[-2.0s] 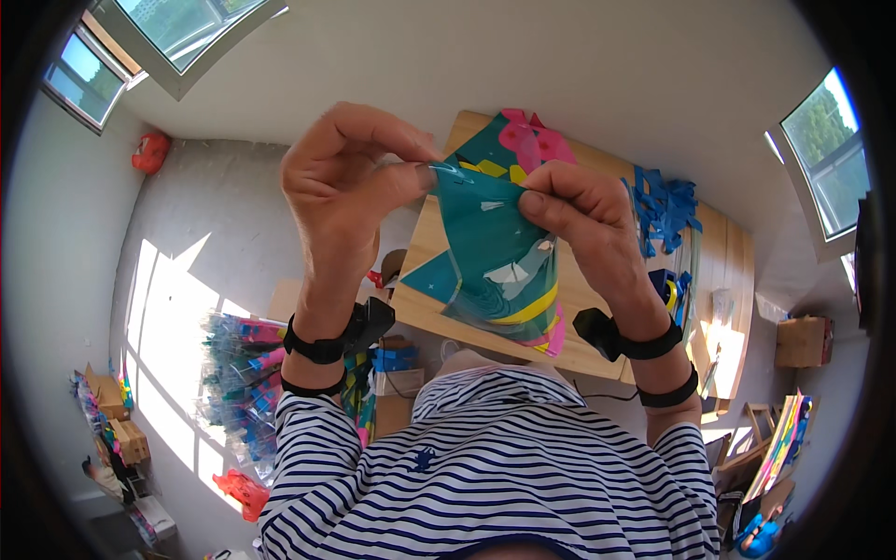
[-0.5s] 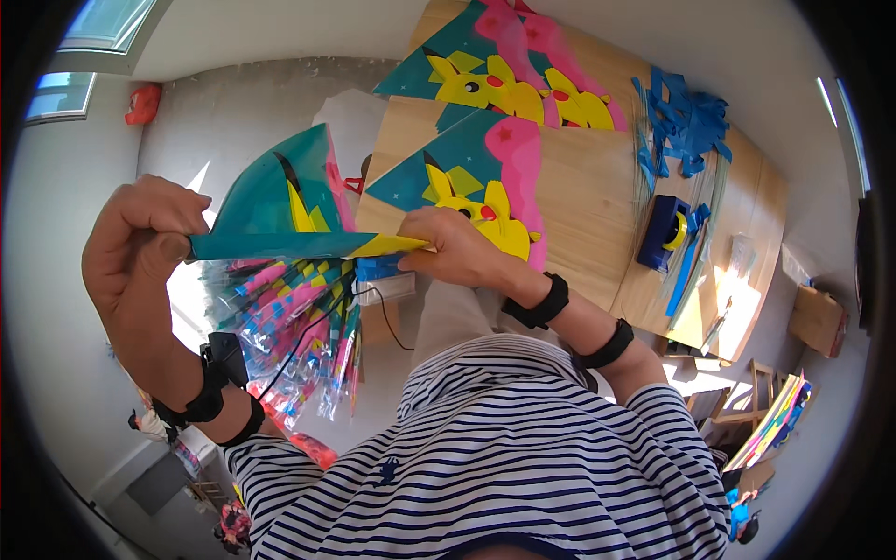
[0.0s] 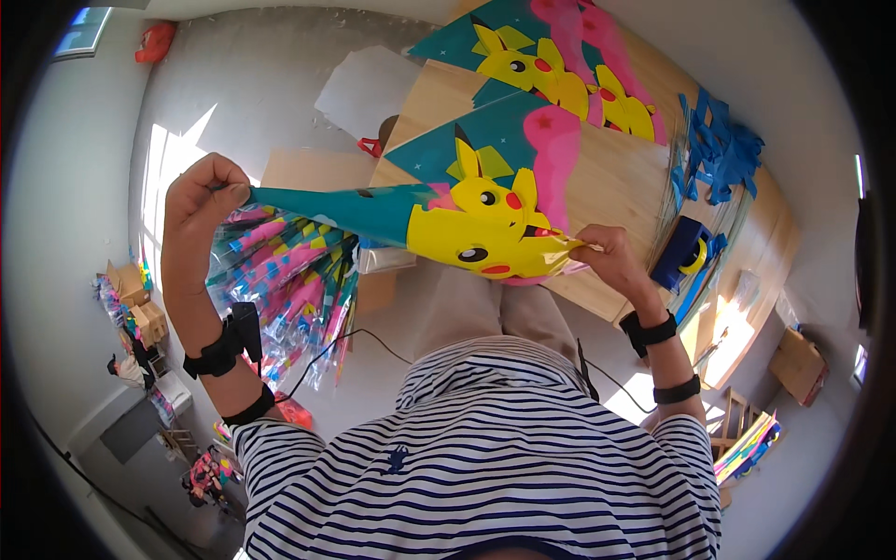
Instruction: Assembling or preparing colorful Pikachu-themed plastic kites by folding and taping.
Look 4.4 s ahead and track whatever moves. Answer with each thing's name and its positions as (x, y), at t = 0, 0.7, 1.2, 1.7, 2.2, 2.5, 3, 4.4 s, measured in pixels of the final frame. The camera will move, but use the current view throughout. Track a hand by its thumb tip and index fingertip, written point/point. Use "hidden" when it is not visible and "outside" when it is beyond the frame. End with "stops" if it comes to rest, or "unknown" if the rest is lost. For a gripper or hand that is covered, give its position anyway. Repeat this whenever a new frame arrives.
Pikachu plastic kite sheet: (441, 231) (529, 38) (503, 162) (493, 173) (497, 179) (497, 182) stops
left hand: (246, 186)/(244, 188) (328, 33)/(329, 27) (393, 153)/(397, 151) (389, 168)/(393, 161) (390, 169)/(382, 163) (390, 169)/(383, 164) (388, 180)/(383, 177) (398, 173)/(392, 172)
right hand: (574, 253)/(573, 245) (700, 154)/(699, 134) (571, 237)/(573, 227) (546, 253)/(555, 238) (563, 245)/(579, 236) (564, 250)/(580, 241) (567, 252)/(583, 248) (567, 253)/(582, 251)

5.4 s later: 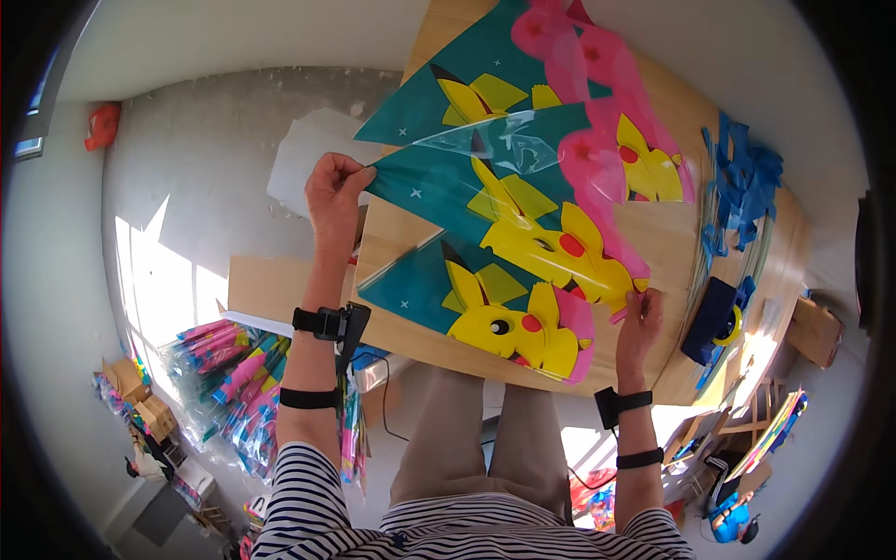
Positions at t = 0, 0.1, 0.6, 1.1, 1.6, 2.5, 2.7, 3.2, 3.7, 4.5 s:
Pikachu plastic kite sheet: (521, 207) (517, 183) (512, 128) (512, 125) (511, 125) (510, 123) (510, 122) (521, 123) stops
stack of folded Pikachu kite sheets: (490, 305) (490, 305) (490, 305) (490, 305) (490, 305) (490, 305) (490, 305) (496, 293) (502, 290) (492, 289)
left hand: (369, 170)/(361, 169) (362, 144)/(354, 143) (368, 119)/(365, 118) (349, 130)/(355, 126) (362, 136)/(357, 130) (350, 146)/(346, 140) (344, 193)/(342, 184) (381, 301)/(366, 279) (378, 294)/(364, 284) (351, 284)/(346, 276)
right hand: (633, 295)/(638, 296) (635, 276)/(641, 278) (612, 209)/(620, 212) (614, 201)/(624, 206) (615, 200)/(624, 205) (610, 199)/(620, 203) (618, 193)/(629, 198) (578, 327)/(605, 316) (576, 324)/(600, 316) (554, 336)/(558, 313)

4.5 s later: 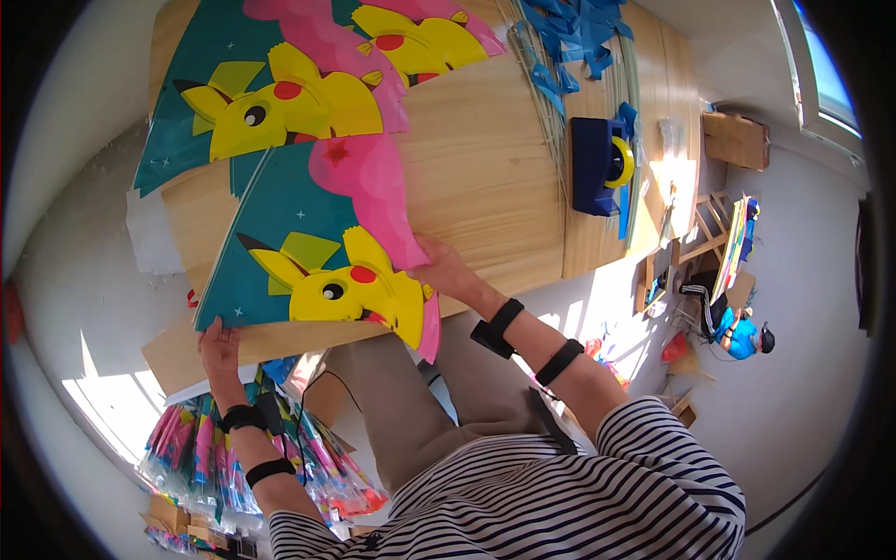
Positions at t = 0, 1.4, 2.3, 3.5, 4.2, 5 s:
stack of folded Pikachu kite sheets: (329, 252) (727, 71) (668, 75) (675, 75) stops
left hand: (216, 319)/(210, 314) (441, 218)/(438, 215) (436, 230)/(434, 228) (391, 460)/(385, 449) (375, 437)/(370, 428) (360, 402)/(356, 397)
right hand: (406, 268)/(400, 242) (761, 114)/(759, 98) (707, 117)/(713, 111) (573, 434)/(561, 426) (585, 289)/(587, 298) (553, 281)/(564, 269)

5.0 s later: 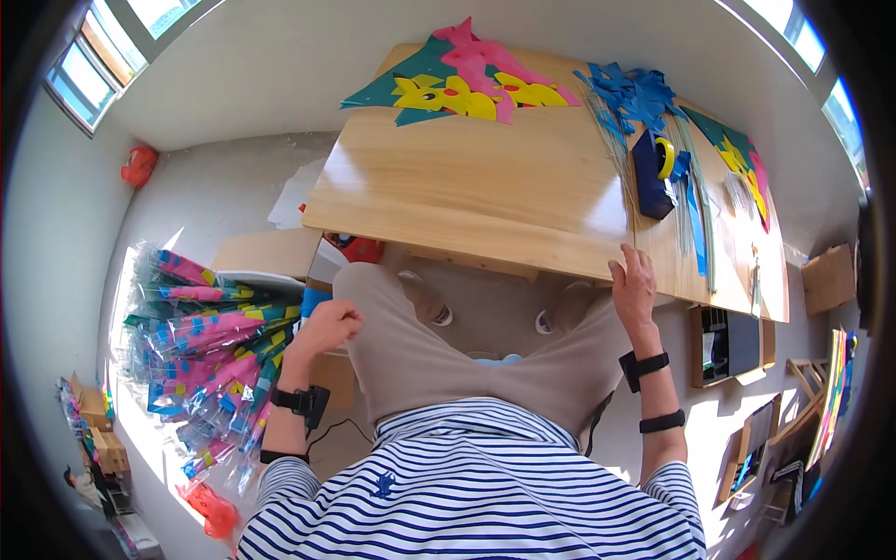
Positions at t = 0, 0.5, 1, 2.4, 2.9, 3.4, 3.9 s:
Pikachu plastic kite sheet: (437, 81) (437, 81) (444, 122) (493, 196) (496, 193) (491, 195) (499, 199)
left hand: (356, 325)/(357, 325) (427, 245)/(416, 211) (426, 247)/(416, 212) (434, 174)/(429, 166) (437, 167)/(434, 163) (421, 152)/(420, 148) (435, 116)/(426, 102)
right hand: (616, 264)/(626, 246) (482, 162)/(497, 132) (501, 202)/(511, 166) (535, 268)/(542, 235) (536, 268)/(546, 234) (539, 276)/(546, 242) (551, 301)/(553, 261)

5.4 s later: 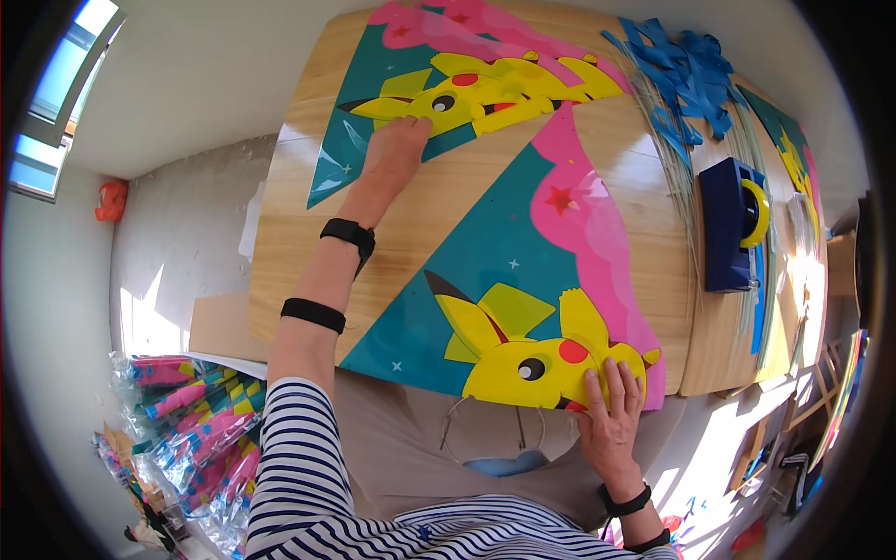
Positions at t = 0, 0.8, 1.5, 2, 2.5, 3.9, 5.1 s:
Pikachu plastic kite sheet: (525, 305) (527, 304) (531, 299) (533, 302) (532, 300) (513, 325) (519, 389)
Pikachu plastic kite sheet: (427, 87) (442, 89) (350, 74) (356, 64) (427, 75) stops
Pikachu plastic kite sheet: (539, 77) (539, 77) (539, 77) (539, 77) (482, 66) (471, 119) (471, 119)
left hand: (418, 140)/(420, 137) (441, 149)/(448, 143) (379, 141)/(376, 113) (363, 124)/(347, 116) (440, 137)/(443, 119) (452, 303)/(443, 253) (509, 318)/(502, 297)
right hand: (589, 414)/(592, 375) (590, 411)/(593, 374) (587, 414)/(593, 372) (583, 416)/(594, 373) (582, 417)/(593, 372) (592, 403)/(595, 362) (580, 381)/(595, 347)

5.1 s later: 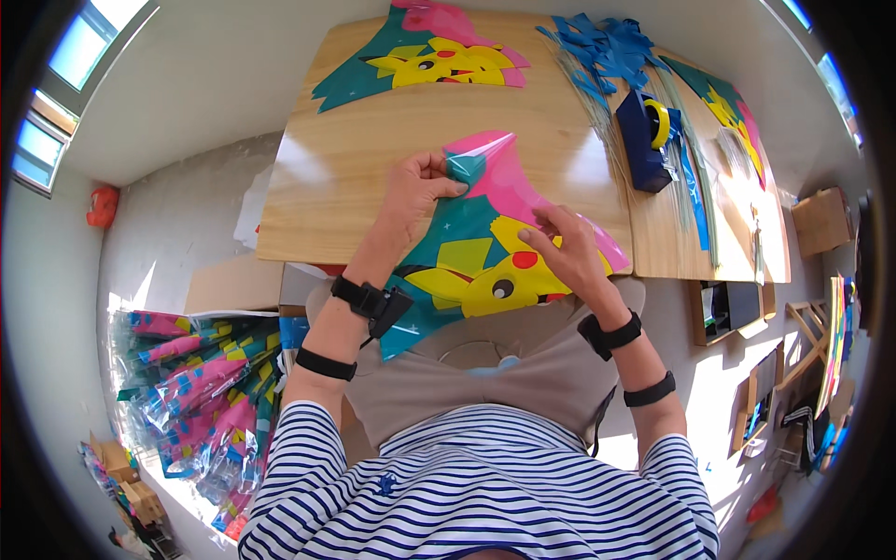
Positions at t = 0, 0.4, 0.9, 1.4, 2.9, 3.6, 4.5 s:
Pikachu plastic kite sheet: (479, 249) (483, 263) (492, 192) (466, 195) (503, 236) (473, 189) (473, 212)
left hand: (462, 186)/(456, 170) (470, 204)/(460, 193) (298, 134)/(288, 140) (313, 153)/(299, 150) (435, 263)/(447, 208) (432, 212)/(431, 173) (453, 262)/(438, 225)
right hand: (526, 235)/(535, 213) (506, 205)/(504, 207) (669, 278)/(664, 284) (636, 266)/(631, 276) (549, 292)/(566, 257) (537, 266)/(555, 230) (508, 276)/(521, 232)

